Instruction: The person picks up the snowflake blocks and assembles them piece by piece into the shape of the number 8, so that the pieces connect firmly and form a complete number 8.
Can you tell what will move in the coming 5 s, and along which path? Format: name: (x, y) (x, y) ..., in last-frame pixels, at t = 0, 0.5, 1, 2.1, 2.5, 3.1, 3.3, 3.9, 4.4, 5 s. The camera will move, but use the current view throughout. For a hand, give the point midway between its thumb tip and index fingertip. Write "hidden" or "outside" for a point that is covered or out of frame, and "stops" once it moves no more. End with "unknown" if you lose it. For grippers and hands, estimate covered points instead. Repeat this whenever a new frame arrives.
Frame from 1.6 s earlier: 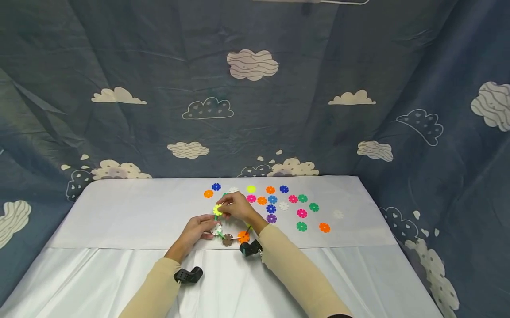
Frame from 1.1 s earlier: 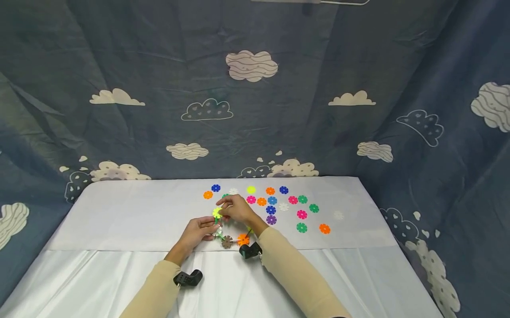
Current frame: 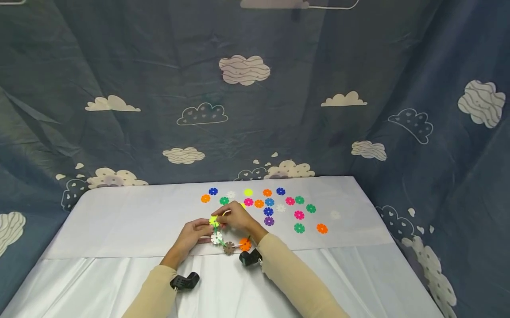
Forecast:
multicolored snowflake block chain: (229, 247) (232, 249) (232, 249) (234, 250) (234, 252) (233, 254) stops
yellow snowflake block: (214, 221) (215, 227) (215, 227) (217, 227) (218, 228) (217, 230) (217, 231) (215, 234) stops
purple snowflake block: (269, 221) (269, 221) (269, 222) (221, 218) (222, 220) (219, 222) (218, 223) stops
right hand: (222, 217) (259, 212) (277, 221) (232, 218) (230, 219) (229, 221) (228, 222) (227, 222) (270, 208) (273, 211)

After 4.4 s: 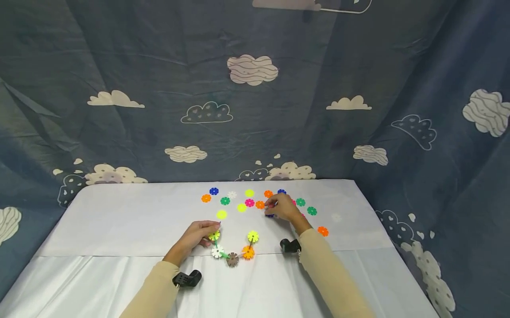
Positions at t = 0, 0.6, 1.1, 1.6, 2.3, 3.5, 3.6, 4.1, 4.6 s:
multicolored snowflake block chain: (232, 260) (233, 259) (235, 259) (235, 258) (237, 258) (242, 254) stops
dark blue snowflake block: (269, 214) (266, 213) (234, 214) (224, 219) (221, 221) (217, 226) stops
right hand: (271, 209) (275, 213) (242, 210) (231, 213) (229, 215) (225, 220) (228, 219) (297, 222) (304, 226)

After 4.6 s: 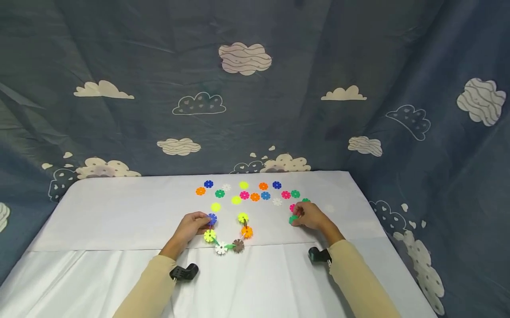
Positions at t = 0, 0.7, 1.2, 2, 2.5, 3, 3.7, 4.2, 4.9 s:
dark blue snowflake block: (212, 219) (212, 219) (212, 219) (211, 222) (205, 227) stops
green snowflake block: (294, 220) (221, 211) (219, 212) (216, 214) (210, 220) stops
orange snowflake block: (255, 197) (255, 197) (255, 197) (255, 197) (255, 197) (255, 196) (245, 197) (217, 210) (214, 212)
right hand: (298, 218) (232, 210) (228, 211) (224, 214) (222, 210) (262, 196) (252, 196) (224, 205) (221, 208)

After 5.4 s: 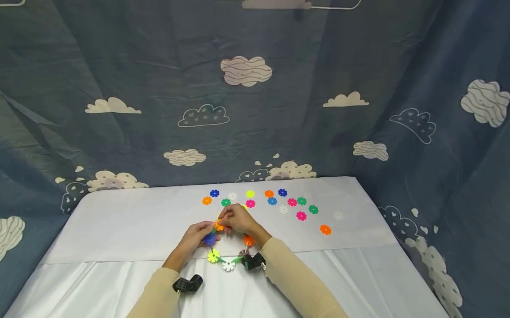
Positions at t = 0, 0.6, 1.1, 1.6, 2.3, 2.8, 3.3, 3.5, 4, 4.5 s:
pink snowflake block: (301, 216) (301, 216) (301, 216) (261, 217) (225, 224) (223, 225) stops
right hand: (226, 220) (287, 207) (309, 215) (269, 216) (234, 223) (231, 224) (230, 224) (243, 214) (289, 206) (287, 207)

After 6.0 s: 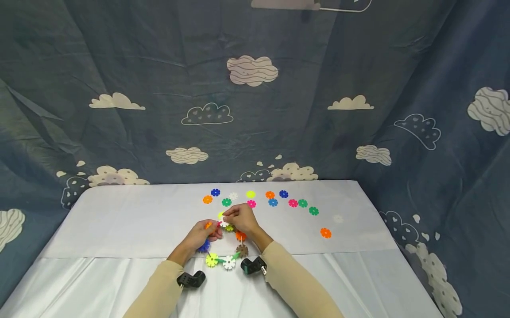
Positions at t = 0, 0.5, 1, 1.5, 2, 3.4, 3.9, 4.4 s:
orange snowflake block: (209, 226) (211, 231) (208, 233) stops
orange snowflake block: (326, 233) (326, 233) (326, 233) (326, 232) (325, 231) (227, 221) stops
right hand: (232, 217) (232, 216) (289, 207) (332, 229) (331, 230) (235, 221) stops

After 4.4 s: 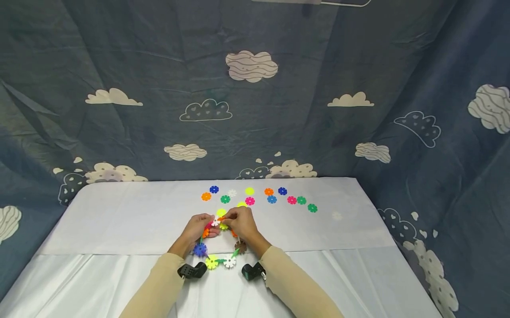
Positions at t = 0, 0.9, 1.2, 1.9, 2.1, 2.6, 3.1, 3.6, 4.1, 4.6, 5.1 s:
multicolored snowflake block chain: (240, 247) (241, 247) (243, 248) (245, 250) (246, 251) (246, 252) (246, 252) (247, 252) (247, 254) (245, 258) (235, 263)
yellow snowflake block: (212, 262) (211, 260) (211, 261) (215, 262) (215, 264) (215, 264) (216, 264) (217, 265) (216, 265) (212, 266) (204, 254)
purple snowflake block: (206, 256) (204, 255) (205, 255) (208, 257) (208, 258) (208, 258) (210, 258) (210, 258) (210, 259) (207, 259) (202, 245)
dark blue snowflake block: (200, 250) (199, 249) (200, 249) (202, 251) (202, 252) (202, 252) (203, 252) (204, 252) (203, 253) (202, 251) (200, 236)
green snowflake block: (202, 240) (200, 240) (200, 240) (202, 242) (202, 243) (202, 243) (203, 243) (204, 243) (204, 244) (202, 242) (204, 228)
orange snowflake block: (206, 233) (203, 232) (204, 232) (205, 234) (205, 235) (205, 235) (206, 236) (207, 236) (207, 237) (206, 235) (211, 223)
right hand: (230, 219) (235, 220) (236, 220) (236, 224) (236, 225) (235, 225) (237, 226) (237, 228) (237, 230) (238, 227) (242, 228)

